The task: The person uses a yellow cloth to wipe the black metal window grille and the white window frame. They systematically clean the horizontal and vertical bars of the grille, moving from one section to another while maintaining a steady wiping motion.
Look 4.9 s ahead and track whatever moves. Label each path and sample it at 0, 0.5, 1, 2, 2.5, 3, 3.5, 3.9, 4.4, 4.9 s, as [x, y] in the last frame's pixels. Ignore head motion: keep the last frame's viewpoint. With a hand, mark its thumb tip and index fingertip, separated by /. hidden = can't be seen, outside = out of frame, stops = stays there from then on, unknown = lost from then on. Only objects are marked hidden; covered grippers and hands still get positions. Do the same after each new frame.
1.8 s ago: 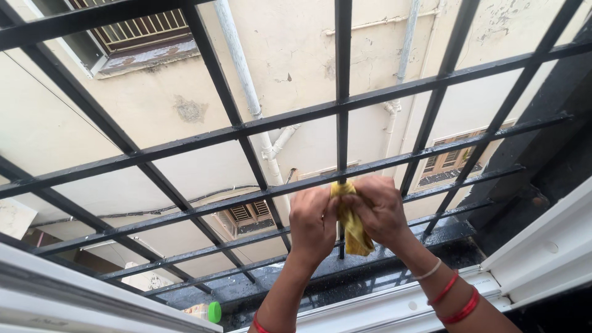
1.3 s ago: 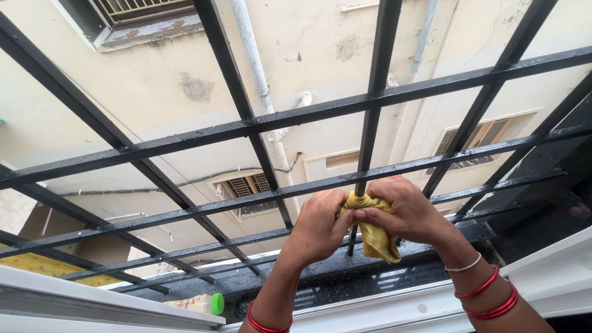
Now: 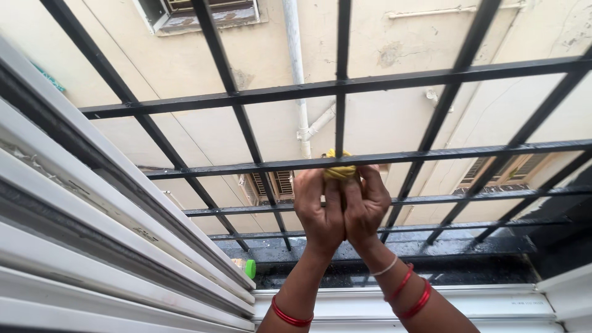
yellow cloth: [339, 169] [344, 218] [350, 223] [288, 222] [294, 233] [290, 225] [214, 200] [198, 184] [199, 200] [200, 203]
left hand: [333, 179]/[336, 169] [331, 194]/[326, 182] [337, 197]/[339, 190] [265, 190]/[257, 174] [269, 210]/[264, 205] [267, 216]/[251, 213] [224, 232]/[202, 206] [221, 202]/[195, 185] [205, 220]/[190, 208] [216, 229]/[196, 207]
right hand: [351, 175]/[350, 162] [339, 188]/[344, 191] [347, 201]/[347, 198] [276, 182]/[268, 172] [276, 206]/[280, 200] [283, 203]/[288, 200] [236, 208]/[229, 186] [215, 200]/[202, 186] [209, 207]/[216, 208] [214, 210]/[224, 211]

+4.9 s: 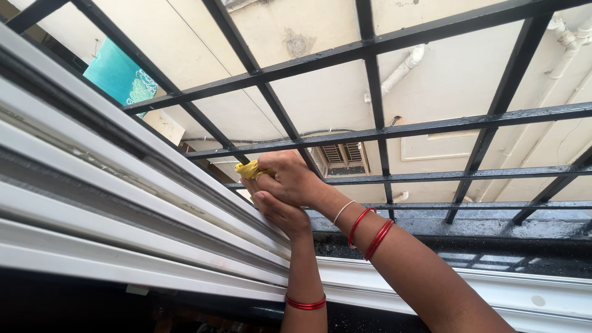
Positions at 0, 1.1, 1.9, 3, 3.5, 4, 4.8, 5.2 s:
yellow cloth: [248, 169] [218, 151] [261, 145] [368, 157] [404, 149] [427, 155] [314, 183] [273, 139]
left hand: [261, 193]/[247, 173] [289, 149]/[255, 146] [305, 163]/[274, 148] [365, 155]/[361, 138] [404, 147]/[400, 129] [396, 139]/[396, 128] [276, 153]/[269, 144] [301, 154]/[265, 145]
right hand: [260, 176]/[269, 177] [224, 161]/[229, 152] [268, 158]/[281, 159] [366, 147]/[367, 138] [404, 144]/[411, 133] [425, 158]/[428, 123] [302, 156]/[294, 139] [273, 158]/[280, 151]

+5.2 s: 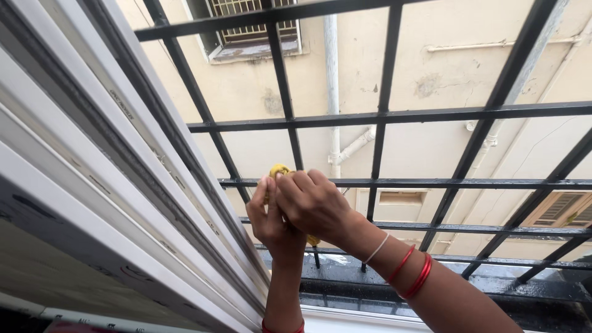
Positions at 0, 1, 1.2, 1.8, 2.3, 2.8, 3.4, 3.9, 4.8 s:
yellow cloth: [279, 173] [354, 210] [339, 203] [354, 191] [309, 171] [360, 197] [425, 202] [391, 212] [418, 208]
left hand: [302, 190]/[272, 177] [342, 190]/[335, 174] [319, 183]/[311, 170] [364, 205]/[346, 179] [328, 190]/[310, 174] [366, 189]/[353, 169] [420, 203]/[412, 178] [394, 192]/[389, 171] [421, 189]/[414, 171]
right hand: [277, 190]/[285, 184] [362, 211]/[356, 182] [346, 199]/[339, 175] [360, 191]/[364, 179] [310, 182]/[317, 175] [356, 181]/[361, 174] [424, 196]/[441, 176] [388, 176]/[398, 175] [413, 172]/[424, 173]

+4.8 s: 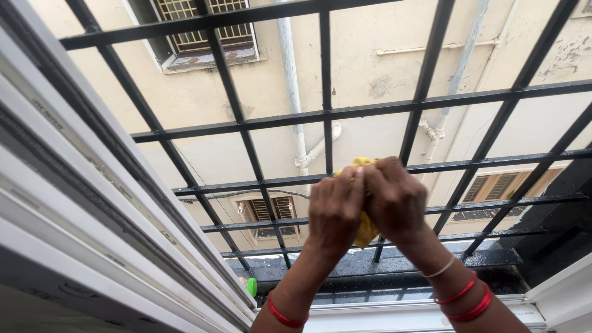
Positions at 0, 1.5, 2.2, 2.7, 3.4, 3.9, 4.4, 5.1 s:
yellow cloth: [364, 203] [406, 185] [436, 154] [406, 166] [456, 155] [471, 152] [514, 144] [478, 180]
left hand: [366, 184]/[357, 169] [404, 180]/[402, 160] [436, 174]/[436, 155] [407, 176]/[406, 160] [458, 175]/[460, 153] [472, 175]/[479, 153] [526, 170]/[532, 149] [477, 176]/[483, 160]
right hand: [356, 170]/[366, 170] [403, 165]/[409, 161] [438, 157]/[446, 157] [401, 162]/[410, 159] [458, 157]/[465, 150] [478, 156]/[484, 146] [524, 154]/[534, 147] [483, 158]/[492, 152]

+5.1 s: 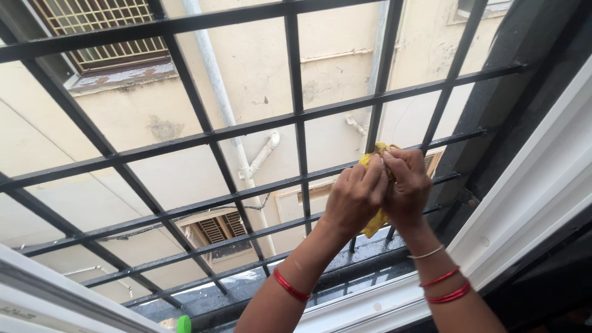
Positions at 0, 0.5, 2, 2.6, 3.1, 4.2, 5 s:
yellow cloth: [377, 180] [432, 152] [436, 111] [426, 137] [432, 136] [411, 155] [371, 158]
left hand: [377, 177]/[378, 162] [431, 166]/[436, 146] [422, 115]/[414, 97] [417, 137]/[411, 140] [416, 121]/[425, 102] [398, 169]/[394, 151] [357, 158]/[350, 163]
right hand: [377, 160]/[383, 154] [437, 148]/[443, 143] [444, 99]/[456, 82] [430, 132]/[435, 123] [440, 116]/[447, 106] [416, 163]/[421, 153] [367, 151]/[367, 146]

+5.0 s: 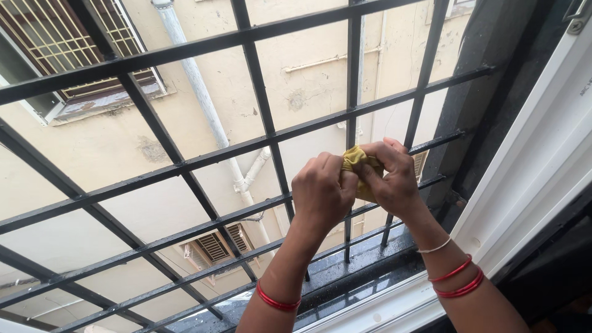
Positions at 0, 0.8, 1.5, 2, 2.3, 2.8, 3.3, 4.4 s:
yellow cloth: [360, 168] [361, 155] [366, 158] [274, 149] [286, 179] [288, 189] [289, 180] [215, 193]
left hand: [346, 170]/[339, 175] [348, 147]/[350, 142] [348, 179]/[344, 167] [266, 151]/[263, 137] [270, 165]/[271, 158] [270, 182]/[274, 174] [270, 163]/[274, 150] [183, 189]/[173, 179]
right hand: [356, 162]/[356, 157] [359, 140]/[359, 135] [362, 171]/[367, 164] [281, 141]/[287, 137] [281, 158]/[283, 153] [294, 174]/[289, 174] [289, 154]/[285, 150] [225, 167]/[225, 163]

